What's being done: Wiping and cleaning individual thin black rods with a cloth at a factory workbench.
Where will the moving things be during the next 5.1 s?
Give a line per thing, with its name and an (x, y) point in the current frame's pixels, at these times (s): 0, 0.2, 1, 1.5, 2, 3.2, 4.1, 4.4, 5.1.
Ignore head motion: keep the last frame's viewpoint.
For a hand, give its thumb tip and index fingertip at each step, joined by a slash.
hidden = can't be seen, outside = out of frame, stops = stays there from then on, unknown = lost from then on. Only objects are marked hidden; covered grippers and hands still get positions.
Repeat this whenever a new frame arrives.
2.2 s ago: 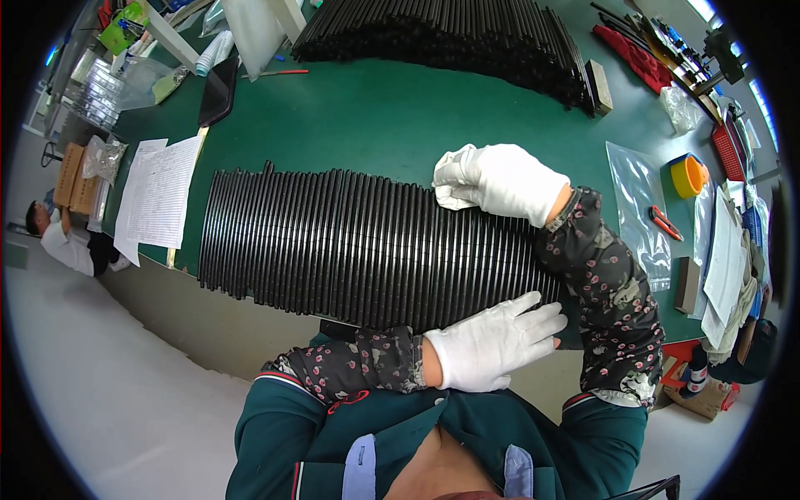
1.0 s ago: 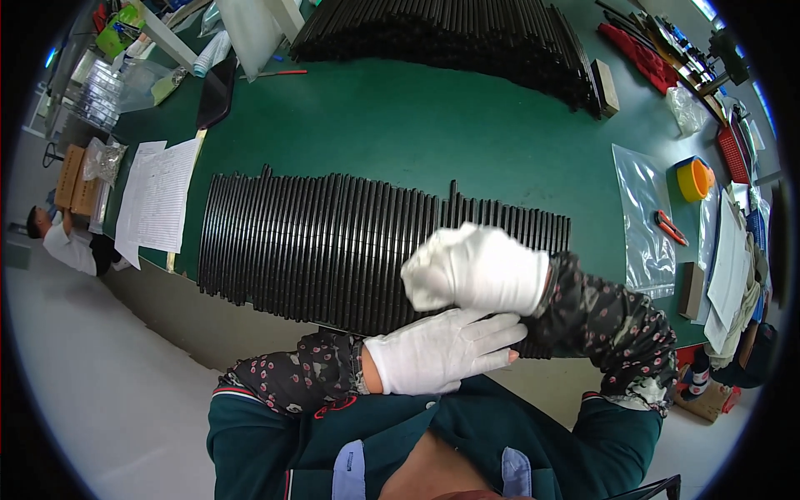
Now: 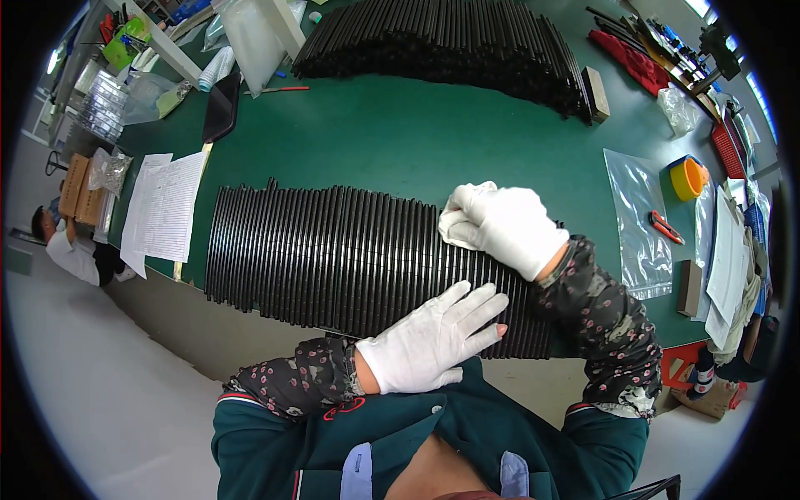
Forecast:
white cloth: (459, 219) (478, 188) (567, 207) (572, 193) (536, 272) (534, 262) (538, 305) (561, 287) (521, 300)
row of thin black rods: (372, 262) (388, 260) (388, 260) (388, 260) (415, 291) (411, 259) (435, 289) (435, 295) (424, 294)
left hand: (466, 379)/(497, 331) (463, 378)/(496, 329) (452, 374)/(489, 328) (473, 319)/(516, 279) (539, 260)/(566, 241) (500, 402)/(496, 391) (539, 282)/(560, 262) (544, 278)/(560, 261) (556, 279)/(580, 263)
right hand: (461, 222)/(468, 207) (466, 189)/(478, 180) (645, 216)/(652, 197) (580, 197)/(580, 175) (553, 280)/(556, 266) (543, 268)/(548, 252) (549, 315)/(557, 301) (561, 316)/(565, 300) (534, 326)/(522, 316)

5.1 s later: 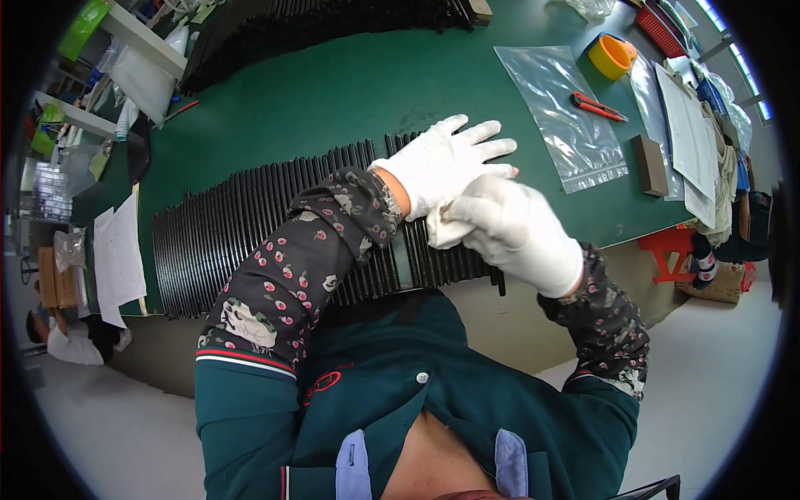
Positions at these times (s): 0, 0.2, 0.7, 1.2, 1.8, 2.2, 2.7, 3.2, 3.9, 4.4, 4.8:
white cloth: (445, 225) (459, 308) (412, 251) (484, 277) (501, 311) (510, 256) (456, 240) (473, 311) (567, 237) (503, 220) (459, 227)
row of thin black rods: (350, 250) (347, 253) (347, 255) (352, 255) (371, 247) (364, 253) stops
left hand: (485, 194)/(508, 170) (488, 196)/(508, 168) (489, 195)/(509, 167) (490, 194)/(513, 166) (509, 192)/(527, 158) (479, 196)/(506, 155) (494, 191)/(518, 155) (511, 191)/(528, 157) (482, 199)/(516, 166) (500, 191)/(523, 165) (507, 190)/(525, 164)
right hand: (467, 248)/(445, 240) (474, 295)/(447, 293) (427, 272)/(409, 259) (493, 267)/(476, 260) (508, 314)/(495, 302) (514, 259)/(510, 232) (474, 257)/(458, 243) (483, 319)/(467, 311) (582, 228)/(579, 212) (510, 240)/(506, 213) (482, 236)/(465, 228)

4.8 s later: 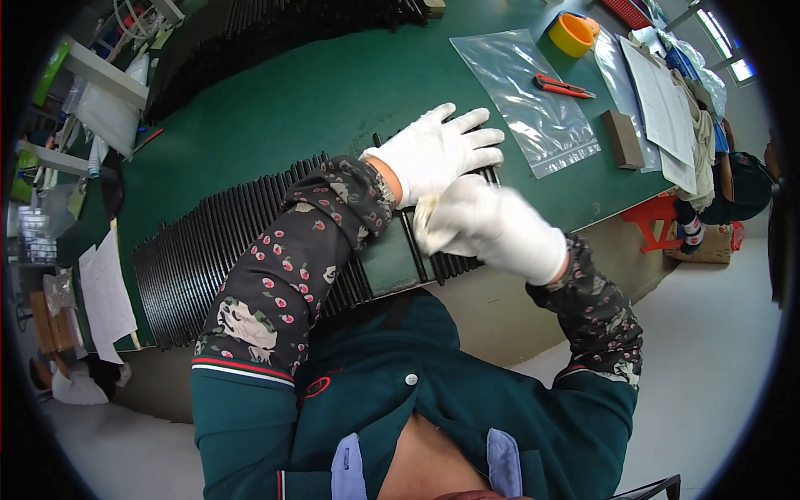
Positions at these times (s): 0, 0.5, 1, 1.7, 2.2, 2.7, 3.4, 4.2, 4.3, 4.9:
white cloth: (431, 225) (446, 307) (549, 225) (469, 218) (490, 304) (529, 210) (423, 124) (406, 94) (372, 204) (371, 151)
row of thin black rods: (344, 262) (346, 258) (338, 251) (344, 259) (345, 252) (309, 226) (302, 227) (304, 225) (299, 232) (299, 231)
left hand: (478, 181)/(494, 153) (486, 186)/(495, 156) (440, 201)/(466, 152) (446, 206)/(470, 174) (450, 206)/(473, 175) (477, 279)/(485, 246) (448, 311)/(490, 259) (470, 305)/(511, 255) stops
right hand: (457, 232)/(438, 226) (463, 321)/(448, 317) (561, 224)/(556, 206) (484, 220)/(473, 208) (493, 310)/(482, 305) (543, 195)/(542, 184) (411, 122)/(419, 103) (398, 103)/(405, 90) (384, 210)/(377, 198) (380, 165)/(379, 142)

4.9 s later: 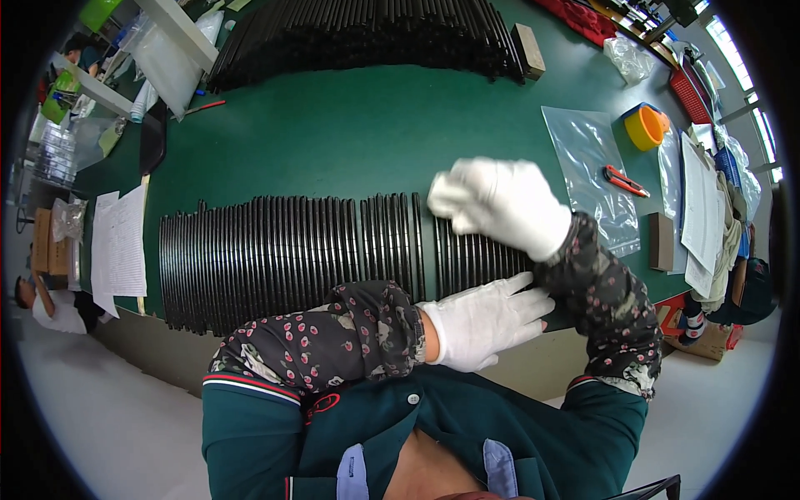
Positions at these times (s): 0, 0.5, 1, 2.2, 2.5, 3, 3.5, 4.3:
white cloth: (449, 199) (473, 189) (531, 182) (380, 296) (386, 283) (445, 164) (433, 258) (395, 343)
row of thin black rods: (350, 250) (356, 250) (347, 259) (335, 258) (333, 258) (336, 260) (348, 280) (350, 287)
left hand: (494, 363)/(540, 327) (502, 365)/(546, 326) (465, 393)/(514, 351) (453, 379)/(502, 344) (457, 379)/(507, 343) (456, 382)/(507, 341) (445, 231)/(479, 196) (461, 237)/(486, 198)
right hand: (453, 215)/(460, 193) (476, 211)/(482, 200) (528, 174)/(534, 156) (399, 273)/(396, 268) (403, 260)/(395, 255) (443, 177)/(449, 164) (438, 269)/(441, 248) (407, 335)/(402, 331)

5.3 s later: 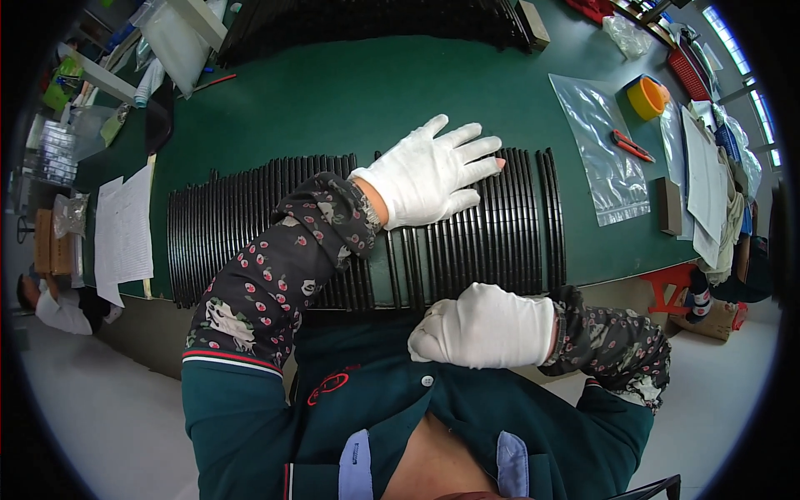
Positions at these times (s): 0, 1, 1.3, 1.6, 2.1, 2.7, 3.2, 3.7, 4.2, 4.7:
white cloth: (428, 337) (559, 245) (543, 239) (492, 337) (462, 254) (496, 336) (531, 275) (415, 235) (411, 328) (384, 233)
row of thin black rods: (369, 250) (399, 246) (398, 248) (399, 253) (389, 257) (387, 254) (356, 248) (364, 239) (354, 243) (353, 242)
left hand: (471, 198)/(494, 159) (508, 221)/(541, 187) (514, 220)/(546, 190) (517, 221)/(547, 191) (519, 222)/(548, 192) (519, 209)/(556, 171) (398, 218)/(431, 165) (453, 184)/(476, 138) (461, 183)/(480, 138) (462, 183)/(478, 137)
right hand: (435, 323)/(429, 320) (558, 238)/(556, 224) (531, 248)/(537, 228) (495, 334)/(490, 326) (470, 277)/(472, 266) (496, 350)/(494, 327) (529, 272)/(531, 254) (417, 256)/(417, 234) (415, 319)/(402, 313) (389, 268)/(387, 250)

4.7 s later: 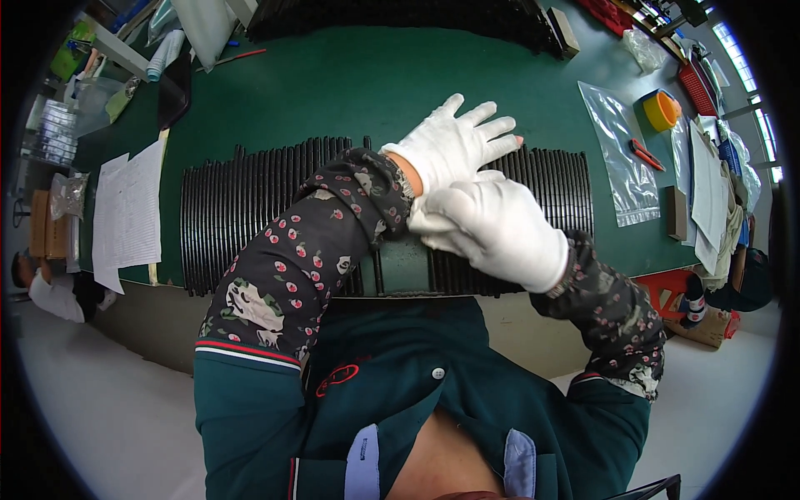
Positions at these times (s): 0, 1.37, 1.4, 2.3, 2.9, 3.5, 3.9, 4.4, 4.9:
white cloth: (431, 222) (558, 210) (551, 206) (406, 180) (438, 107) (449, 181) (530, 123) (440, 191) (371, 244)
row of thin black rods: (381, 231) (371, 214) (370, 214) (365, 217) (364, 216) (362, 219) (352, 215) (357, 214) (359, 207)
left hand: (497, 180)/(513, 137) (466, 337)/(499, 280) (466, 338)/(499, 281) (466, 342)/(506, 296) (476, 341)/(519, 299) (476, 339)/(517, 298) (439, 332)/(488, 251) (435, 346)/(466, 284) (451, 321)/(481, 287)
right hand: (434, 258)/(434, 240) (565, 193)/(562, 178) (553, 198)/(551, 181) (417, 188)/(412, 190) (435, 135)/(429, 127) (456, 195)/(460, 183) (525, 125)/(534, 100) (439, 199)/(450, 188) (387, 225)/(376, 216)

